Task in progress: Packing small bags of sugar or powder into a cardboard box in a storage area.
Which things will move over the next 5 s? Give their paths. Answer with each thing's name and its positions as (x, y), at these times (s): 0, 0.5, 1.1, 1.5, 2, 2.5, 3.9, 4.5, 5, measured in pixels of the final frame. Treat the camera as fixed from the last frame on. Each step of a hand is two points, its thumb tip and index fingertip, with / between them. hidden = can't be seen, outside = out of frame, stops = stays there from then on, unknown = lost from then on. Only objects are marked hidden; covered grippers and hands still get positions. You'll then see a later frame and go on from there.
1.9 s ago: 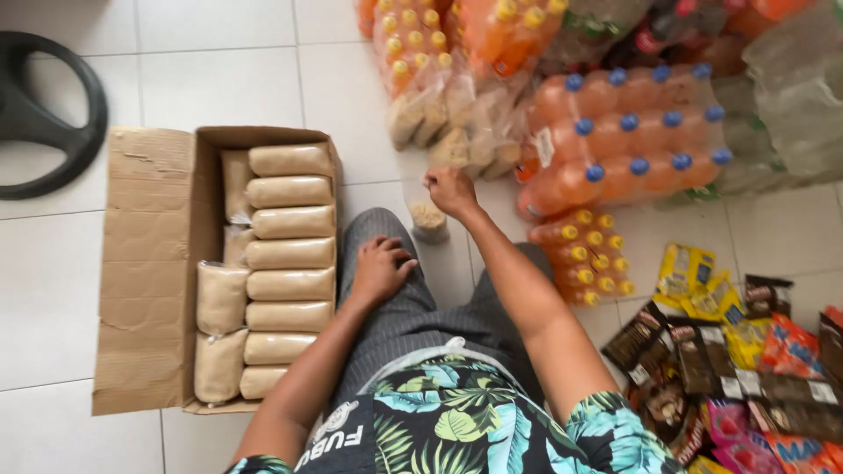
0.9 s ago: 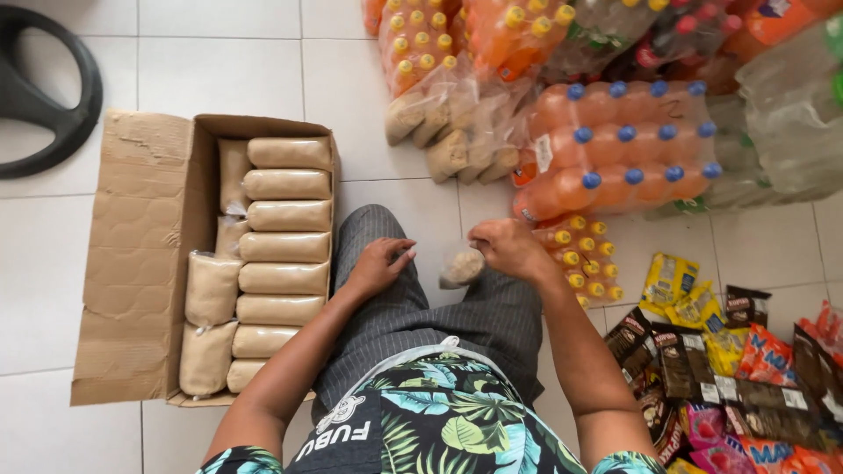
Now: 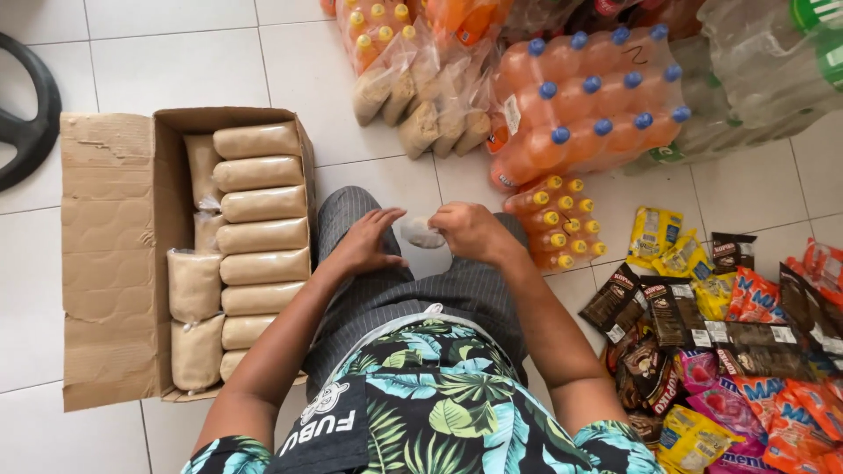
clear plastic bag of brown sugar: (421, 233) (458, 316) (475, 362) (461, 339) (445, 332) (458, 350) (435, 244) (424, 230) (409, 228)
left hand: (405, 266)/(405, 211) (402, 346)/(512, 285) (510, 308)/(511, 348) (493, 276)/(475, 306) (472, 276)/(469, 294) (487, 281)/(476, 306) (409, 188)/(416, 213) (381, 165)/(397, 192) (358, 150)/(374, 177)
right hand: (443, 228)/(434, 227) (530, 313)/(522, 283) (571, 154)/(554, 164) (526, 159)/(511, 159) (492, 247)/(462, 240) (568, 180)/(547, 199) (469, 236)/(439, 220) (437, 278)/(413, 258) (431, 303)/(426, 298)

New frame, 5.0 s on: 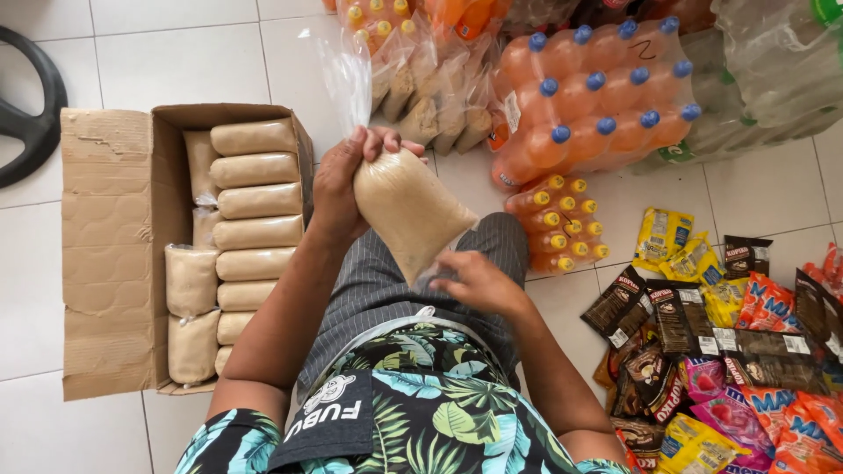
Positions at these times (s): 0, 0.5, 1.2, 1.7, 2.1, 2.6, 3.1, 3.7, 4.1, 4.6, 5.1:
clear plastic bag of brown sugar: (407, 211) (423, 233) (443, 315) (487, 338) (449, 267) (441, 254) (411, 233) (412, 241) (424, 238) (433, 261) (416, 253)
left hand: (354, 128)/(372, 157) (385, 157)/(399, 192) (466, 258)/(460, 283) (502, 322)/(496, 338) (417, 198)/(420, 240) (424, 215)/(428, 238) (360, 188)/(374, 204) (359, 179)/(376, 204) (373, 182)/(400, 194) (396, 212)/(407, 233) (376, 195)/(388, 212)
right hand: (432, 290)/(427, 284) (459, 248)/(418, 218) (492, 252)/(439, 227) (540, 270)/(514, 302) (491, 220)/(462, 239) (463, 237)/(402, 269) (416, 268)/(447, 217) (481, 238)/(418, 235) (422, 271)/(462, 219) (478, 260)/(418, 234) (413, 307)/(429, 245)

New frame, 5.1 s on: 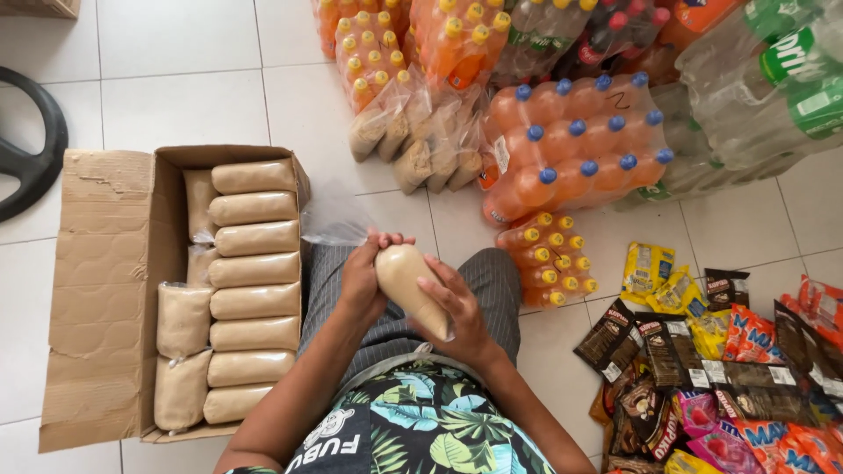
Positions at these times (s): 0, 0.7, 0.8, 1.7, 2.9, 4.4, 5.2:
clear plastic bag of brown sugar: (411, 286) (411, 308) (413, 316) (413, 317) (423, 331) (362, 306) (323, 268)
left hand: (374, 231)/(384, 247) (404, 244)/(403, 271) (408, 252)/(408, 278) (420, 260)/(420, 284) (445, 307)/(445, 307) (428, 268)/(424, 274) (421, 280)/(408, 279)
right hand: (408, 338)/(424, 277) (436, 332)/(410, 289) (432, 344)/(410, 287) (416, 335)/(403, 297) (446, 298)/(436, 289) (457, 273)/(443, 264) (453, 281)/(452, 277)

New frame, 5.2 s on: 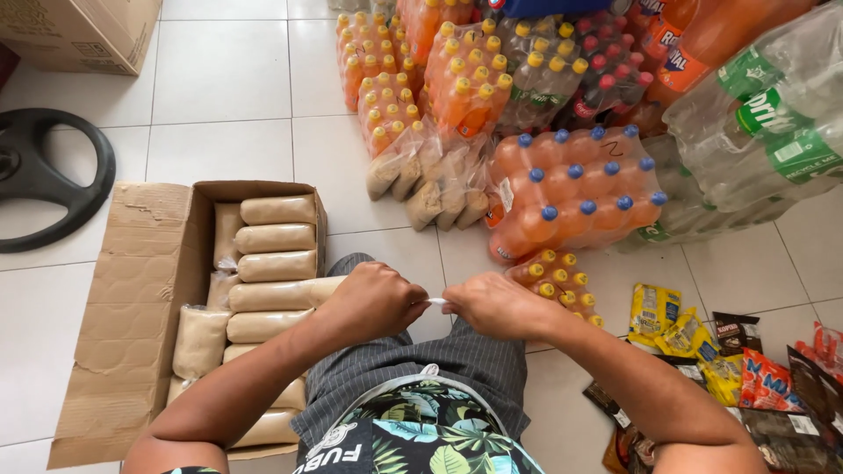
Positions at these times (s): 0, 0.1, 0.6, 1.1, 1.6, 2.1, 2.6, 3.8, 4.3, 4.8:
clear plastic bag of brown sugar: (336, 295) (357, 323) (442, 397) (496, 372) (434, 291) (417, 305) (416, 290) (422, 313) (421, 317) (420, 310)
left hand: (426, 309)/(414, 308) (428, 316)/(417, 314) (451, 415)/(520, 273) (471, 342)/(475, 328) (428, 279)/(426, 273) (418, 311)/(409, 316) (415, 299)/(410, 306) (426, 314)/(422, 317) (424, 311)/(421, 312) (419, 306)/(422, 299)
right hand: (456, 312)/(455, 308) (460, 310)/(457, 305) (490, 333)/(500, 319) (563, 244)/(577, 236) (455, 280)/(463, 282) (428, 303)/(427, 314) (422, 303)/(426, 310) (429, 310)/(426, 282) (427, 307)/(425, 296) (428, 307)/(430, 304)

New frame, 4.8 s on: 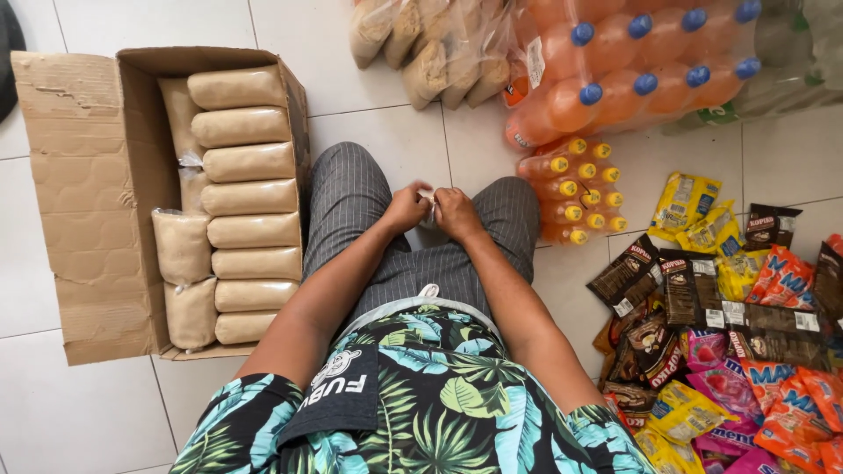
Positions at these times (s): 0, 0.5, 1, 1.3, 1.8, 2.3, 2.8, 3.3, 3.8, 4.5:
clear plastic bag of brown sugar: (427, 205) (430, 213) (428, 209) (430, 205) (429, 204) (430, 203) (432, 209) (427, 196) (430, 209) (451, 210)
left hand: (426, 200)/(429, 192) (428, 206)/(426, 211) (433, 205)/(427, 215) (435, 206)/(427, 214) (436, 206)/(428, 215) (435, 207)/(423, 214) (436, 206)/(426, 211) (432, 203)/(427, 205) (433, 199)/(429, 199) (456, 242)/(448, 197)
right hand: (436, 203)/(438, 200) (437, 203)/(435, 201) (438, 207)/(434, 201) (439, 205)/(432, 198) (441, 208)/(434, 203) (435, 206)/(432, 202) (434, 211)/(431, 203) (438, 207)/(429, 197) (437, 217)/(429, 196) (501, 185)/(489, 171)

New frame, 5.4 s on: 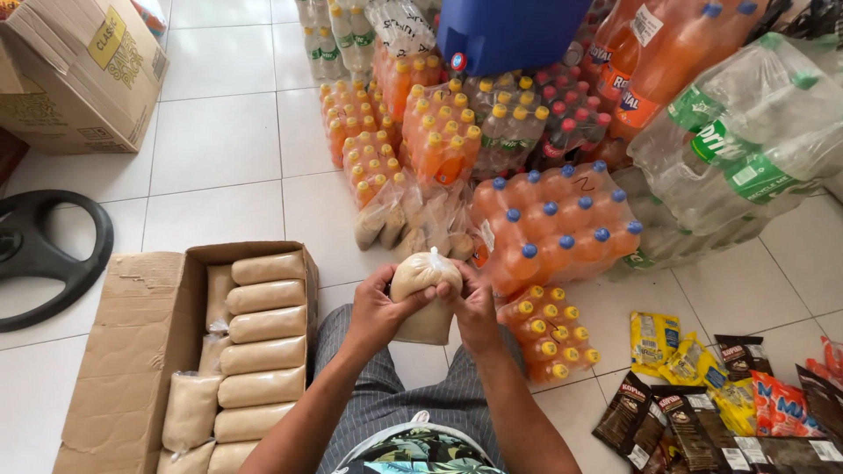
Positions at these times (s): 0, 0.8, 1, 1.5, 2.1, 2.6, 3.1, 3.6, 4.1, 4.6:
clear plastic bag of brown sugar: (425, 295) (416, 280) (400, 288) (361, 353) (217, 317) (195, 321) (192, 324) (201, 321) (177, 325) (177, 325)
clear plastic bag of brown sugar: (411, 241) (411, 241) (411, 241) (411, 241) (411, 241) (411, 241) (411, 241) (411, 241) (411, 241) (391, 253)
left hand: (431, 292)/(420, 275) (415, 303)/(400, 290) (390, 309)/(384, 311) (314, 346)/(322, 341) (180, 335)/(172, 340) (163, 329)/(158, 347) (170, 339)/(151, 333) (188, 341)/(164, 328) (168, 327)/(154, 323) (266, 297)/(262, 288)
right hand: (445, 286)/(435, 263) (426, 293)/(416, 282) (416, 301)/(399, 289) (366, 366)/(366, 361) (203, 309)/(196, 290) (187, 302)/(180, 289) (180, 338)/(173, 311) (195, 337)/(188, 310) (376, 231)/(395, 224) (383, 237)/(384, 239)

